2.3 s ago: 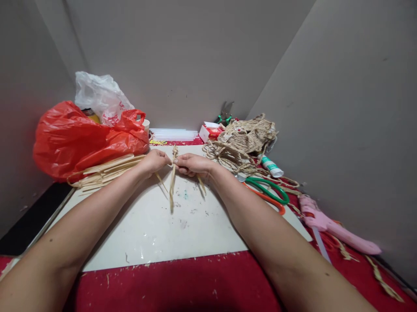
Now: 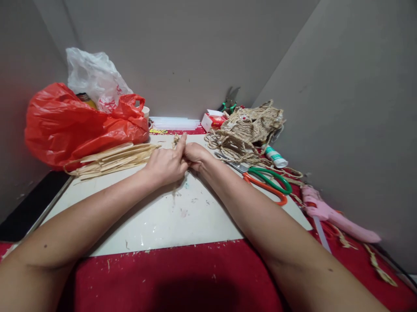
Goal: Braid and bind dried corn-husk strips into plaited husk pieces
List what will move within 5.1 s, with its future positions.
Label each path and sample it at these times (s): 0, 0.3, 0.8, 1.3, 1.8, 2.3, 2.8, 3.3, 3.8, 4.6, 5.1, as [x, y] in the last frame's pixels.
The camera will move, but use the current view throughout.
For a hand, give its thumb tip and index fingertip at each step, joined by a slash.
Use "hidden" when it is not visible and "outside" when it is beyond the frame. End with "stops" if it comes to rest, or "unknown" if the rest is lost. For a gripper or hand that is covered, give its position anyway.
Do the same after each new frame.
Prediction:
corn-husk braid with loose ends: [178, 146] [176, 151] [175, 151] [176, 153] [176, 152] [176, 154] [175, 152] [175, 152] [175, 155] [175, 157] [177, 153]
left hand: [182, 162]/[182, 138] [167, 140]/[168, 136] [174, 152]/[175, 156] [176, 157]/[169, 158] [178, 156]/[173, 160] [176, 155]/[173, 160] [177, 154]/[173, 160] [179, 159]/[170, 160] [179, 159]/[173, 158] [174, 162]/[171, 164] [183, 176]/[179, 179]
right hand: [173, 153]/[178, 154] [176, 151]/[176, 151] [175, 154]/[179, 157] [176, 159]/[180, 160] [177, 158]/[182, 161] [177, 156]/[179, 161] [176, 156]/[180, 162] [176, 168]/[176, 170] [177, 149]/[184, 160] [174, 159]/[177, 162] [174, 158]/[183, 159]

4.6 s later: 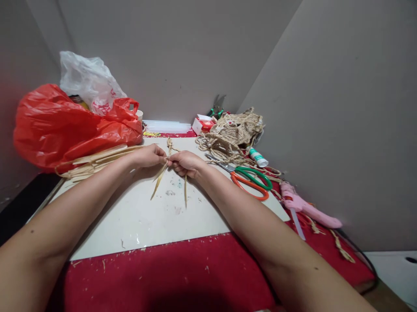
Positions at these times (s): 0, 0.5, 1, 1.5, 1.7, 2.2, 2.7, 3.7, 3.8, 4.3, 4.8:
left hand: [168, 163]/[165, 165] [177, 176]/[173, 179] [171, 159]/[172, 162] [171, 162]/[169, 166] [172, 162]/[168, 166] [171, 161]/[162, 161] [173, 162]/[168, 163] [168, 164]/[165, 168] [171, 167]/[167, 170] [166, 148]/[167, 152] [173, 161]/[172, 169]
right hand: [168, 160]/[171, 163] [168, 160]/[177, 160] [170, 159]/[173, 160] [172, 163]/[174, 169] [174, 163]/[175, 169] [171, 167]/[172, 175] [160, 174]/[174, 187] [171, 160]/[175, 163] [170, 161]/[177, 162] [173, 160]/[177, 161] [172, 164]/[174, 170]

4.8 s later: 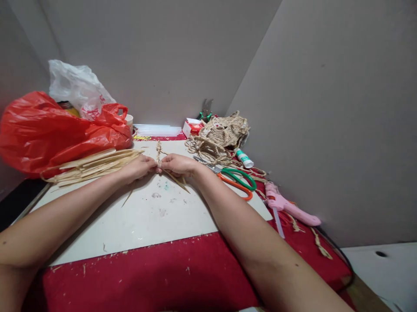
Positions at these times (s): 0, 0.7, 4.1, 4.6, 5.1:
corn-husk braid with loose ends: [159, 159] [157, 162] [152, 167] [146, 163] [151, 160]
corn-husk strip: hidden hidden [136, 170] [156, 198] [160, 203]
right hand: [158, 167]/[160, 173] [162, 165]/[162, 171] [127, 149]/[132, 141] [148, 176]/[156, 179] [152, 178]/[156, 180]

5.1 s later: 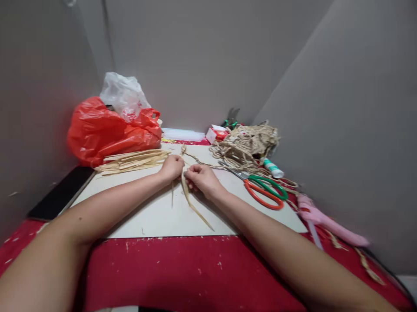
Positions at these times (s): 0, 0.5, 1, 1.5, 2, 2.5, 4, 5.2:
corn-husk strip: [190, 199] [188, 198] [198, 189] [293, 151] [197, 174] hidden [229, 188] [219, 189]
left hand: [182, 163]/[184, 166] [185, 162]/[185, 166] [187, 160]/[186, 164] [186, 161]/[186, 164] [187, 162]/[186, 164] [189, 162]/[186, 164] stops
right hand: [184, 174]/[188, 177] [184, 174]/[187, 177] [200, 162]/[202, 165] [313, 110]/[320, 124] [193, 178]/[198, 184] [197, 197]/[188, 196] [203, 160]/[206, 160] [203, 170]/[206, 170]

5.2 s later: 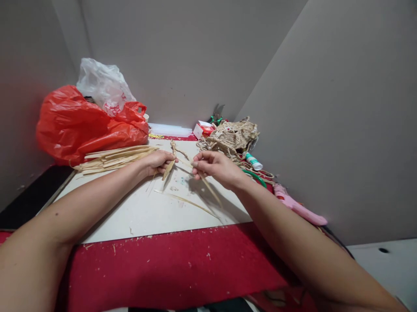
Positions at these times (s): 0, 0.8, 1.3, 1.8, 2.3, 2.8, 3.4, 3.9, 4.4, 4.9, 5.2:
corn-husk braid with loose ends: [173, 161] [173, 161] [174, 160] [173, 159] [177, 159] [177, 154] [176, 157] stops
corn-husk strip: [207, 184] [192, 182] [204, 177] [203, 178] [203, 179] [195, 183] [201, 181] [202, 185] [206, 182] [205, 184] hidden
left hand: [178, 160]/[177, 162] [179, 160]/[174, 160] [177, 162]/[177, 164] [178, 162]/[178, 165] [177, 164]/[174, 167] [181, 165]/[184, 168] [174, 152]/[173, 155] [177, 160]/[174, 165] [178, 160]/[170, 161] [177, 161]/[173, 165] [177, 162]/[170, 161]
right hand: [191, 166]/[194, 165] [178, 164]/[182, 159] [176, 164]/[179, 167] [177, 163]/[182, 167] [176, 162]/[181, 165] [176, 160]/[185, 161] [178, 158]/[181, 159] [177, 163]/[179, 167] [180, 163]/[188, 162] [179, 161]/[184, 166] [177, 162]/[178, 166]

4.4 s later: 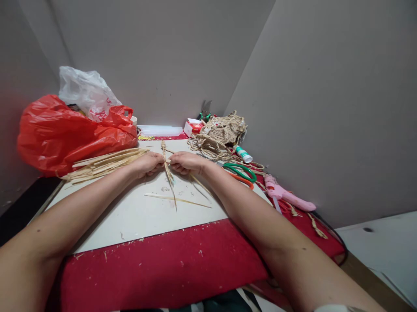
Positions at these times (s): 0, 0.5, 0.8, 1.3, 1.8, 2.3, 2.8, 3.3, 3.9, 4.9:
left hand: [167, 162]/[159, 163] [166, 163]/[162, 167] [166, 164]/[159, 163] [169, 162]/[158, 162] [167, 163]/[158, 163] [169, 162]/[158, 163] [167, 165]/[163, 168] [170, 171]/[171, 174] [167, 161]/[166, 165] [169, 166]/[167, 168]
right hand: [168, 165]/[176, 163] [168, 163]/[173, 167] [166, 164]/[167, 167] [166, 165]/[166, 167] [163, 149]/[169, 160] [162, 162]/[171, 165] [166, 163]/[171, 165] [165, 164]/[172, 165] [167, 163]/[169, 165] [172, 167]/[175, 172]

